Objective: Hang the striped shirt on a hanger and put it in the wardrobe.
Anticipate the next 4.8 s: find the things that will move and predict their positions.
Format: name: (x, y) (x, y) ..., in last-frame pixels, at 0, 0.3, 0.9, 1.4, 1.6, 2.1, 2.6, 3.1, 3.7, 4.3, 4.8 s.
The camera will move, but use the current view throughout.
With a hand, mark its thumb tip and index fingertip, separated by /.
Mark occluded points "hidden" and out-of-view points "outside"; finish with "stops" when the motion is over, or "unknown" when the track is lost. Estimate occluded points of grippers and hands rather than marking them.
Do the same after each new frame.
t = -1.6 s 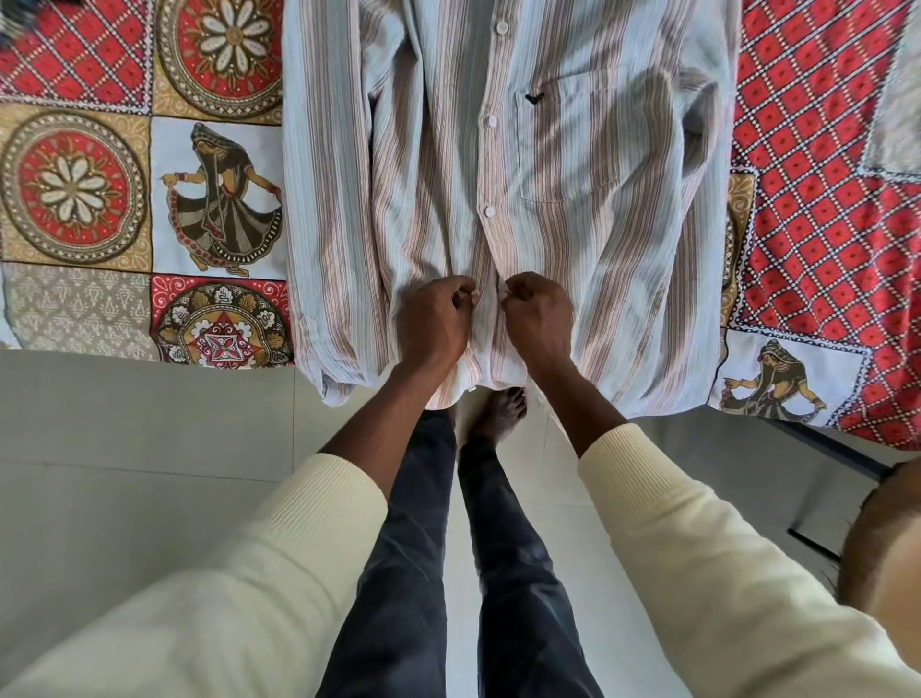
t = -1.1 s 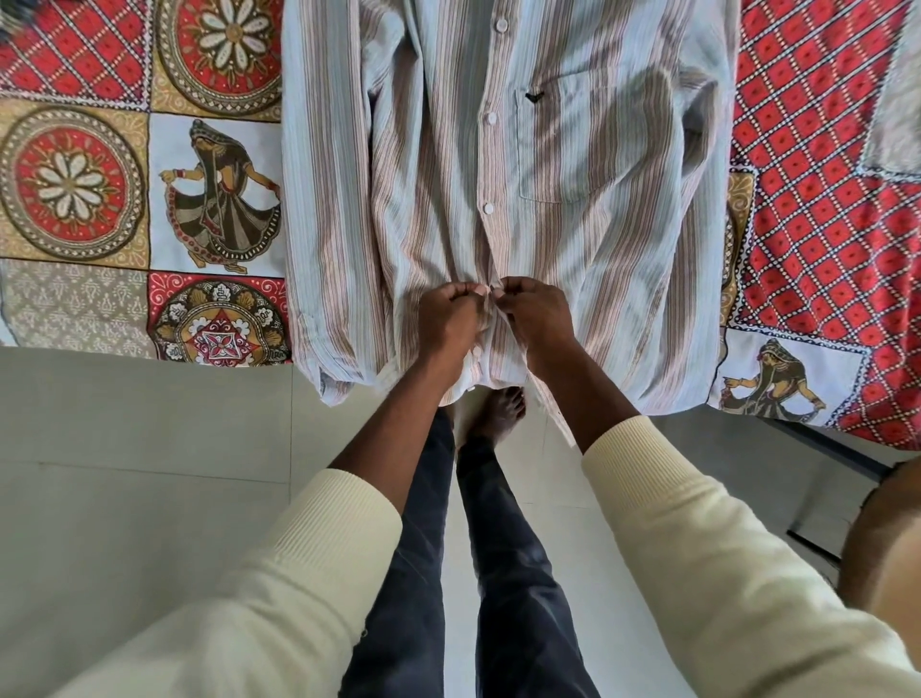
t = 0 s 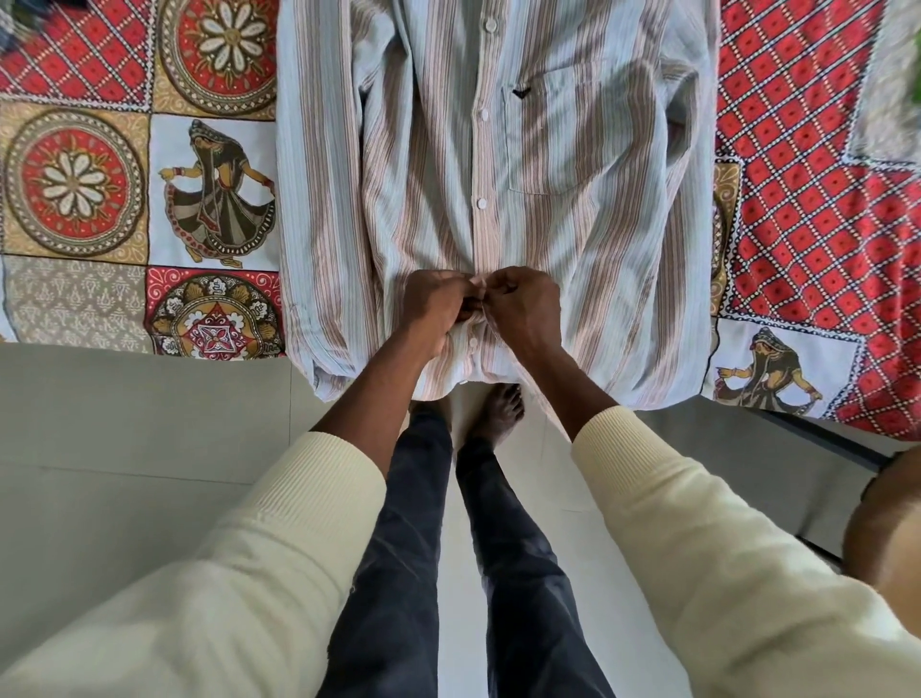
striped long-sleeved shirt: (494, 173) (493, 175) (487, 182) (488, 182) (489, 182) (487, 183) (489, 225) stops
left hand: (481, 288)/(481, 289) (471, 284)/(483, 290) (474, 277)/(477, 294) (475, 279)/(483, 293) (484, 282)/(496, 284) (448, 370)/(437, 353) (449, 379)/(455, 364) (474, 355)/(480, 356) (471, 360)/(477, 368) stops
right hand: (487, 285)/(485, 297) (496, 279)/(490, 290) (492, 282)/(492, 294) (496, 285)/(488, 292) (499, 283)/(491, 289) (514, 368)/(518, 356) (506, 379)/(506, 393) (491, 362)/(494, 371) (486, 368)/(488, 359) (483, 372)/(484, 367) (486, 373)/(480, 371)

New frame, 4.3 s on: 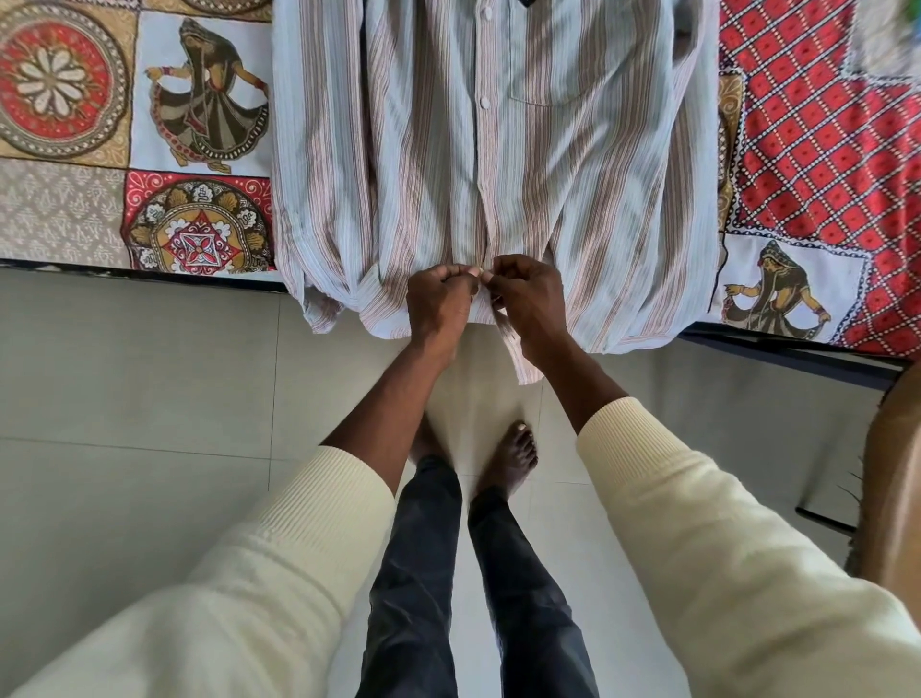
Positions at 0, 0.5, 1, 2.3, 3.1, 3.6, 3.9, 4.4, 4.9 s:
striped long-sleeved shirt: (492, 119) (492, 118) (492, 122) (492, 86) (496, 98) outside outside outside outside
left hand: (475, 274)/(481, 277) (471, 275)/(478, 276) (482, 268)/(480, 276) (435, 230)/(440, 224) outside outside outside outside (441, 223)/(449, 215)
right hand: (486, 279)/(487, 274) (490, 281)/(482, 280) (485, 278)/(477, 283) (505, 252)/(491, 244) outside outside outside outside (497, 204)/(502, 195)

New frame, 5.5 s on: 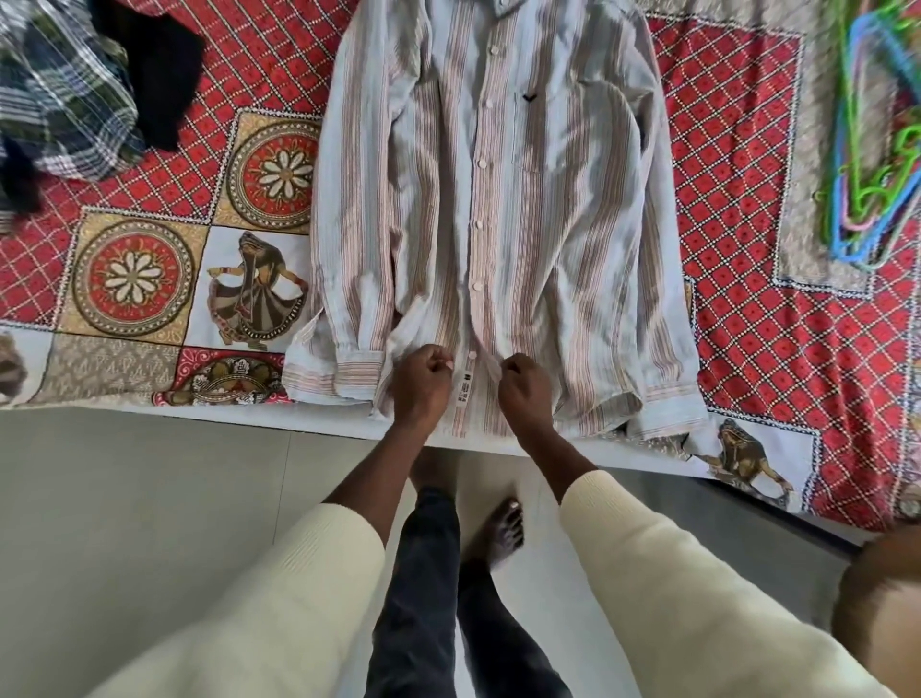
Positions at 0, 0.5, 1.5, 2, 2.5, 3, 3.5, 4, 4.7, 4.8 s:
left hand: (445, 365)/(454, 359) (457, 361)/(471, 353) (465, 359)/(476, 357) (469, 353)/(475, 356) (469, 353)/(475, 358) (466, 352)/(471, 357) (469, 353)/(464, 361) (465, 355)/(470, 360) (430, 152)/(435, 138) (427, 112)/(432, 94)
right hand: (508, 377)/(499, 383) (498, 361)/(490, 353) (486, 362)/(475, 359) (487, 359)/(479, 353) (486, 359)/(478, 360) (472, 361)/(478, 368) (473, 358)/(477, 369) (476, 358)/(473, 360) (555, 164)/(558, 127) (555, 125)/(556, 71)

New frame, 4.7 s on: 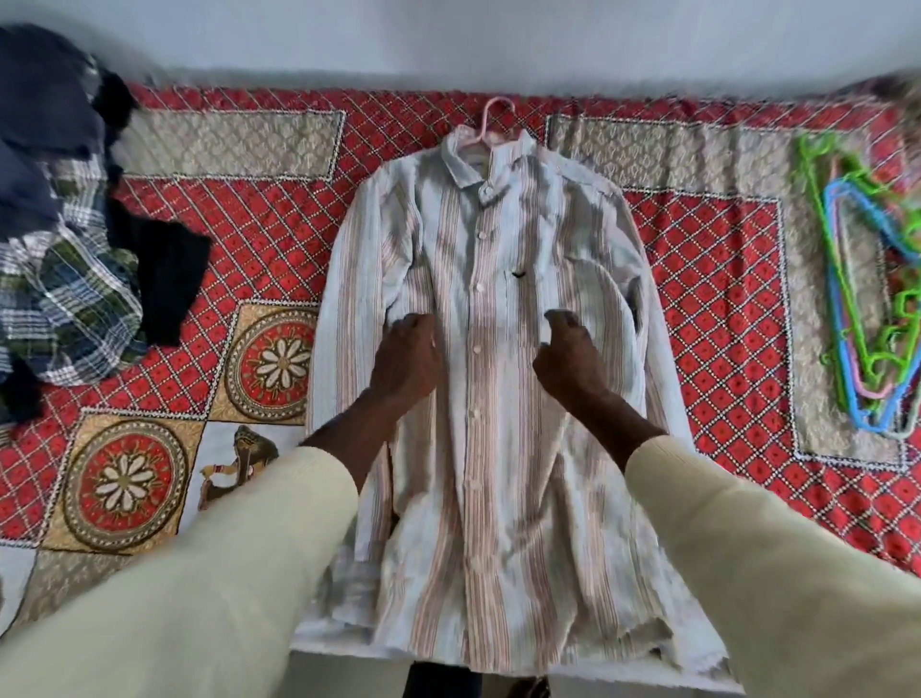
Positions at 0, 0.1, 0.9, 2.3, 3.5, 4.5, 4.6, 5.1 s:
striped long-sleeved shirt: (489, 389) (489, 389) (492, 347) hidden hidden hidden hidden hidden
pink plastic hanger: (485, 135) (485, 135) (484, 116) hidden hidden hidden hidden hidden
left hand: (423, 345)/(427, 326) (419, 302)/(423, 282) (471, 145)/(462, 139) unknown
right hand: (549, 350)/(549, 311) (546, 309)/(542, 259) (528, 250)/(549, 212) unknown

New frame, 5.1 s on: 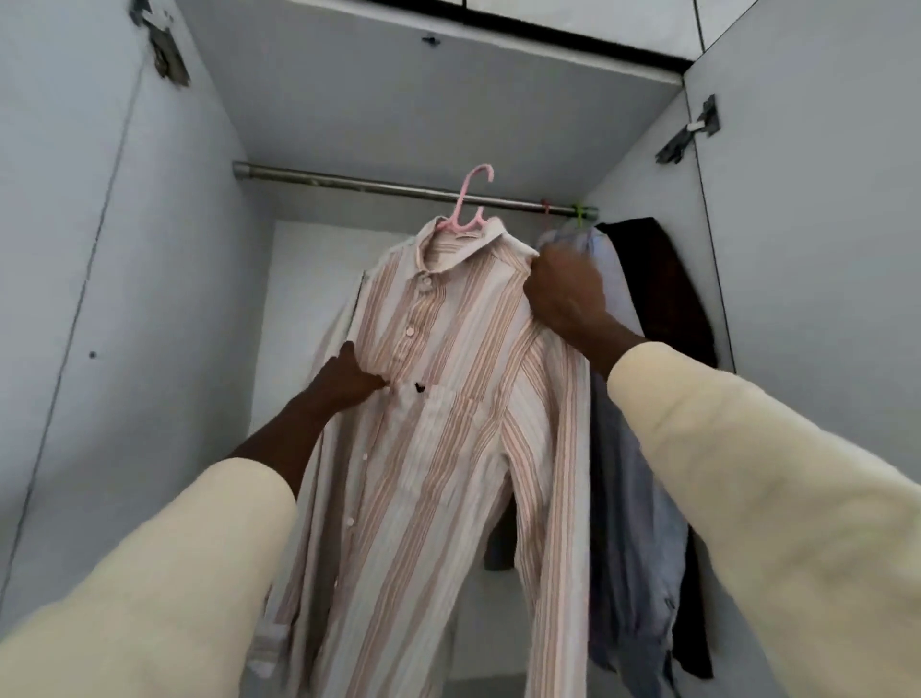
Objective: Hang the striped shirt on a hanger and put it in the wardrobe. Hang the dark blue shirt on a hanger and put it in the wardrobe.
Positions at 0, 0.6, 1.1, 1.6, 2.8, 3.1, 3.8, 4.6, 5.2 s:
striped long-sleeved shirt: (439, 468) (507, 403) (517, 397) (530, 444) hidden hidden hidden hidden hidden
pink plastic hanger: (460, 224) (490, 269) (509, 263) (510, 252) hidden hidden hidden hidden hidden
left hand: (391, 374)/(358, 345) (494, 358)/(467, 331) (481, 366)/(473, 345) (462, 421)/(459, 392) unknown
right hand: (547, 270)/(548, 254) (534, 253)/(534, 250) (537, 257)/(538, 253) (544, 351)/(584, 310) unknown

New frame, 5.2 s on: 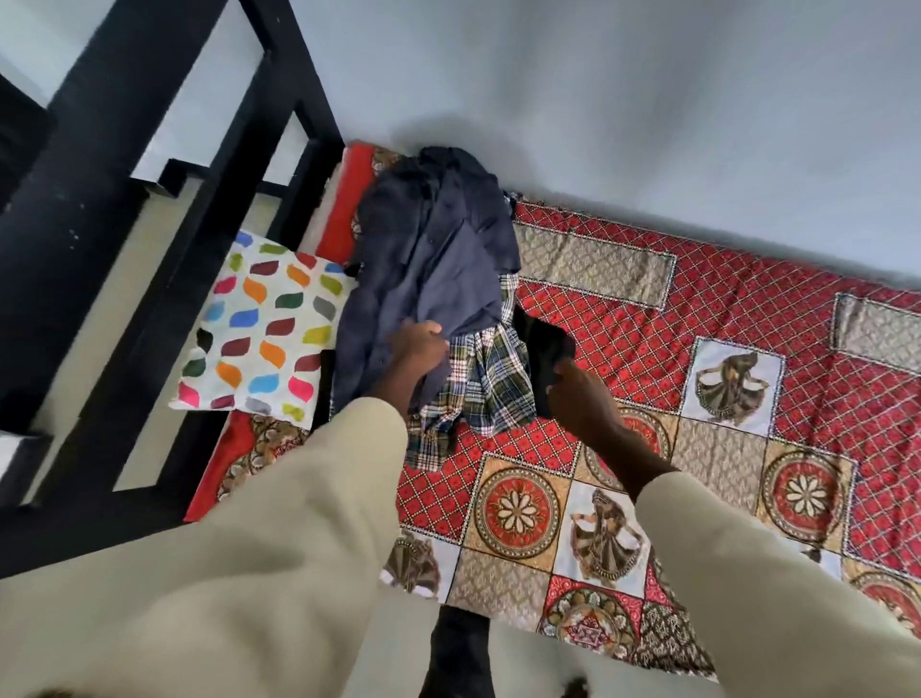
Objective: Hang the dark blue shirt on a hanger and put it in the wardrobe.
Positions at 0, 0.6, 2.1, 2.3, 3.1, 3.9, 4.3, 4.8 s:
dark blue shirt: (424, 266) (425, 267) (804, 683) outside outside outside outside outside
left hand: (444, 343)/(434, 332) (465, 331)/(469, 328) unknown
right hand: (562, 389)/(558, 375) (494, 309)/(499, 333) outside outside unknown

